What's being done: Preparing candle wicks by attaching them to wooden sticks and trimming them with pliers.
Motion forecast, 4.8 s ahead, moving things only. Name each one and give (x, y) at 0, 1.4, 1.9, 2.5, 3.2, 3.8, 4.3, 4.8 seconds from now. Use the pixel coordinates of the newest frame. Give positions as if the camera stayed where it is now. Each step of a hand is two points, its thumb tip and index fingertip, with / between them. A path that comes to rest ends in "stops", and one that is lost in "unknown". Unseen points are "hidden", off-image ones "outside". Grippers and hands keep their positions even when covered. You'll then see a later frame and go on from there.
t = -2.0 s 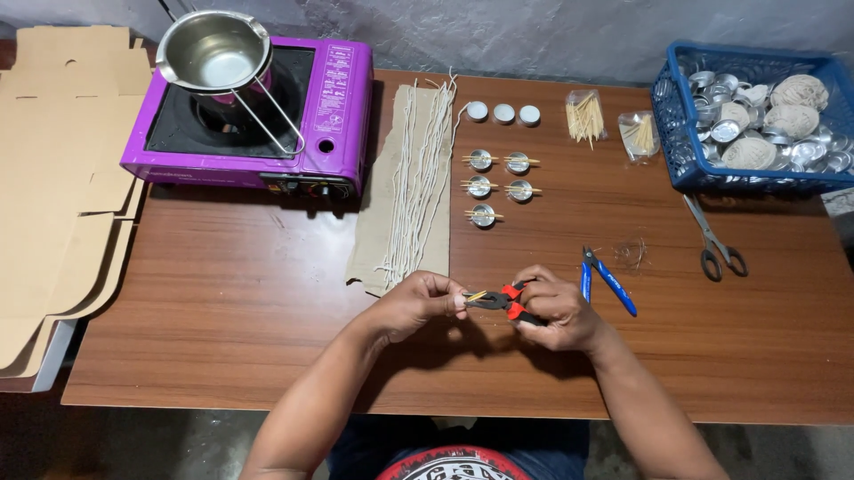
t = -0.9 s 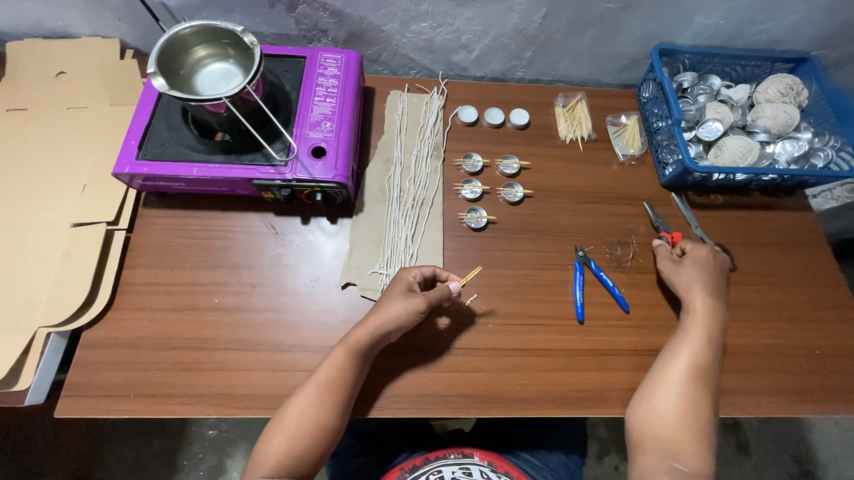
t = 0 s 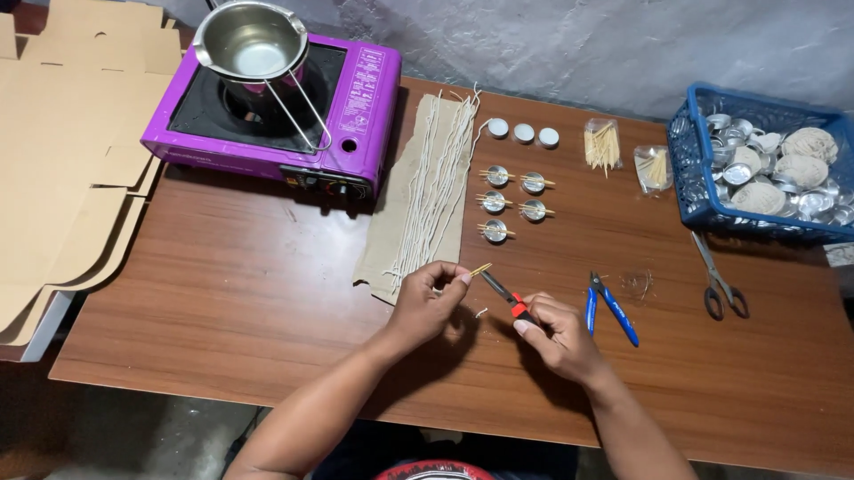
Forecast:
right hand: (518, 322)/(539, 339) (499, 338)/(522, 346) (502, 350)/(520, 344) (504, 342)/(531, 342) (507, 345)/(525, 337) (506, 353)/(538, 348) (508, 348)/(535, 346) (508, 353)/(522, 342)

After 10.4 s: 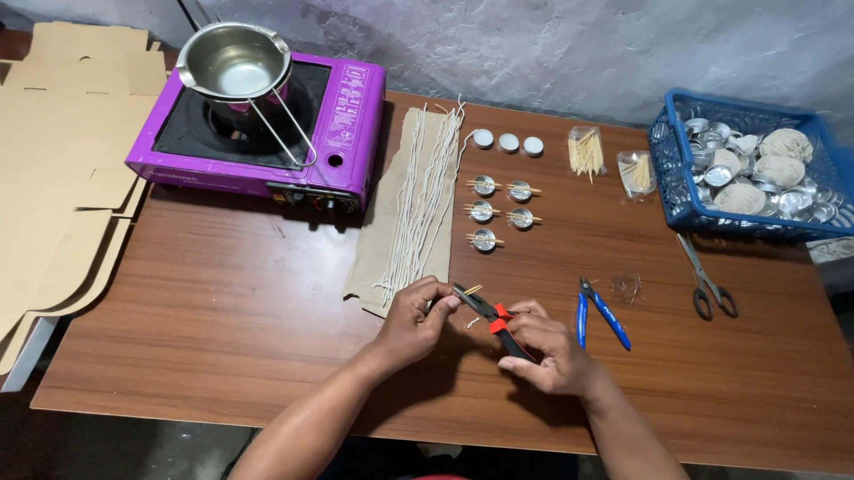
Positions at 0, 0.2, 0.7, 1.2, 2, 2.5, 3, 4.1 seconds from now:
right hand: (499, 364)/(514, 353) (500, 361)/(521, 356) (499, 369)/(511, 357) (499, 366)/(530, 365) (499, 371)/(512, 360) (498, 366)/(526, 362) (502, 362)/(500, 351) (502, 364)/(527, 361)

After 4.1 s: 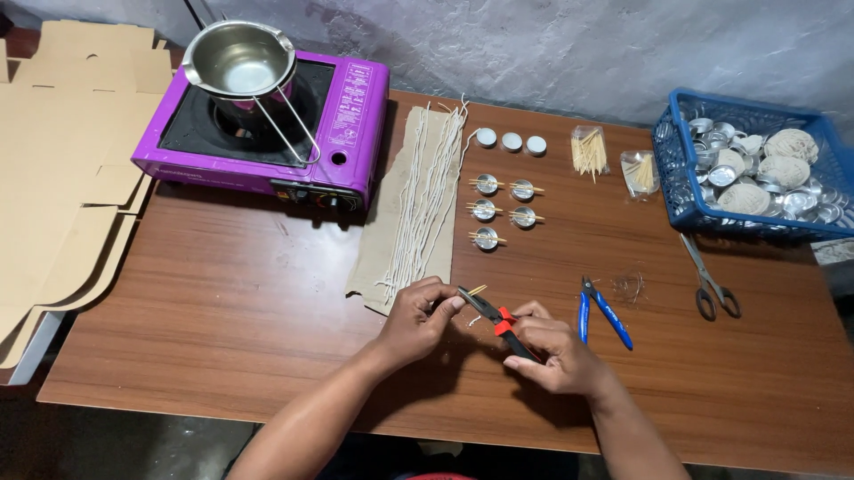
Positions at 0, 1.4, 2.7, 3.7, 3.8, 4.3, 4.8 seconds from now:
red and black needle-nose pliers: (503, 323) (506, 368) (513, 386) stops
pair of wooden sticks: (472, 292) (473, 336) (477, 368) stops
left hand: (462, 299)/(468, 300) (462, 342)/(465, 347) (463, 376)/(469, 375) (463, 380)/(471, 381) (462, 380)/(468, 379) (462, 380)/(471, 375) (461, 380)/(465, 379)
right hand: (504, 362)/(528, 360) (507, 412)/(510, 402) (514, 440)/(543, 422) (511, 436)/(541, 420) stops

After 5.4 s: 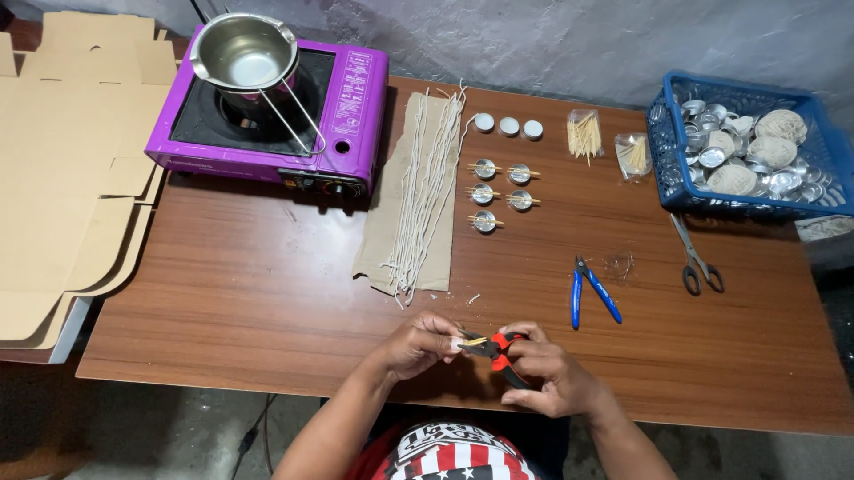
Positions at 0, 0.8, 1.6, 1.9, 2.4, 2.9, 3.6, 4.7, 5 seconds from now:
red and black needle-nose pliers: (500, 353) (501, 356) (653, 275) (668, 288) (657, 289) stops
pair of wooden sticks: (471, 343) (470, 342) (455, 300) (454, 296) (462, 302) (473, 307) (493, 289) (484, 289) (484, 290)
left hand: (457, 352)/(463, 348) (457, 351)/(464, 350) (451, 311)/(456, 311) (449, 307)/(455, 306) (453, 309)/(455, 310) (462, 314)/(461, 308) (468, 307)/(464, 301) (470, 288)/(470, 280) (472, 289)/(472, 279)
right hand: (501, 400)/(528, 386) (503, 393)/(526, 385) (649, 289)/(650, 312) (657, 297)/(662, 313) (639, 302)/(653, 318) (495, 310)/(489, 300) (503, 291)/(502, 291) (492, 295)/(492, 298) (491, 296)/(492, 298)

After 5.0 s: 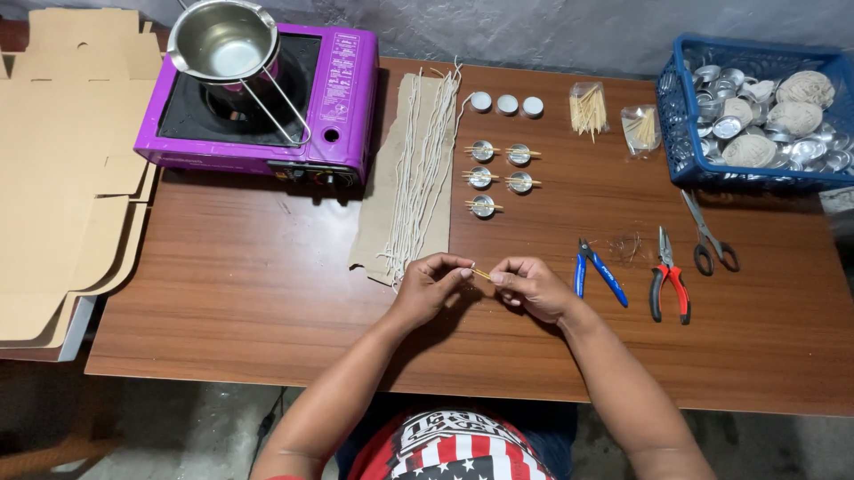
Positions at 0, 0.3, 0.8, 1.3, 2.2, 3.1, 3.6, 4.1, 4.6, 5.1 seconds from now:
pair of wooden sticks: (484, 275) (486, 275) (486, 277) (486, 281) (486, 288) (484, 293) (487, 283) (483, 279) (477, 280) (475, 281)
short white wick piece: (472, 267) (474, 267) (476, 268) (475, 276) (482, 287) (488, 294) (487, 285) (480, 283) stops
left hand: (471, 274)/(471, 264) (474, 271)/(475, 262) (474, 272)/(474, 264) (473, 277)/(464, 268) (477, 290)/(465, 268) (481, 294)/(464, 280) (477, 282)/(477, 277) (473, 286)/(476, 282) (468, 286)/(467, 279) (473, 287)/(468, 283)

